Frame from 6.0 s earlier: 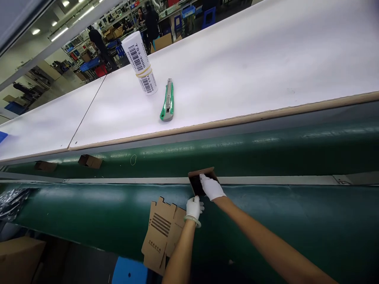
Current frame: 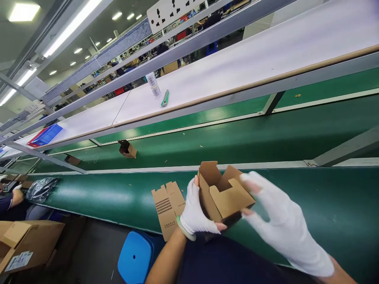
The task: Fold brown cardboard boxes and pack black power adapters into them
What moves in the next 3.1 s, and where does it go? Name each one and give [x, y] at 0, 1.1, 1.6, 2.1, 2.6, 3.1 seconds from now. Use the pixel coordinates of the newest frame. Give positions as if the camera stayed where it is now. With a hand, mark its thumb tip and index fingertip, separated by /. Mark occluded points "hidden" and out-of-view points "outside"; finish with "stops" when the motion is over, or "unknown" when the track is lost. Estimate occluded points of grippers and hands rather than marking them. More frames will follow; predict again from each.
brown cardboard box: [224, 195] [222, 199] [231, 209] [235, 227] [235, 228] [245, 234]
left hand: [228, 231]/[195, 176] [205, 210]/[203, 193] [217, 242]/[187, 179] [221, 252]/[193, 188] [230, 250]/[205, 189] [236, 254]/[225, 219]
right hand: [239, 199]/[237, 177] [257, 196]/[250, 163] [245, 192]/[231, 169] [261, 214]/[254, 188] [227, 233]/[232, 231] unknown

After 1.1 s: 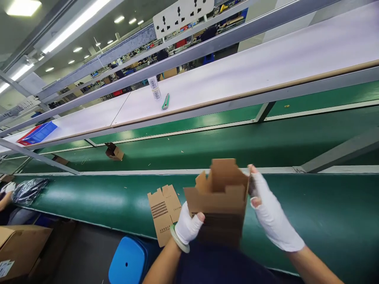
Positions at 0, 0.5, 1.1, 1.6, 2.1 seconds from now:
brown cardboard box: [220, 204] [228, 214] [233, 232] [232, 233] [242, 240]
left hand: [203, 215]/[200, 198] [215, 248]/[185, 183] [219, 258]/[191, 192] [228, 256]/[203, 193] [234, 260]/[222, 224]
right hand: [254, 201]/[247, 168] [242, 197]/[228, 174] [258, 219]/[251, 193] [224, 238]/[229, 236] unknown

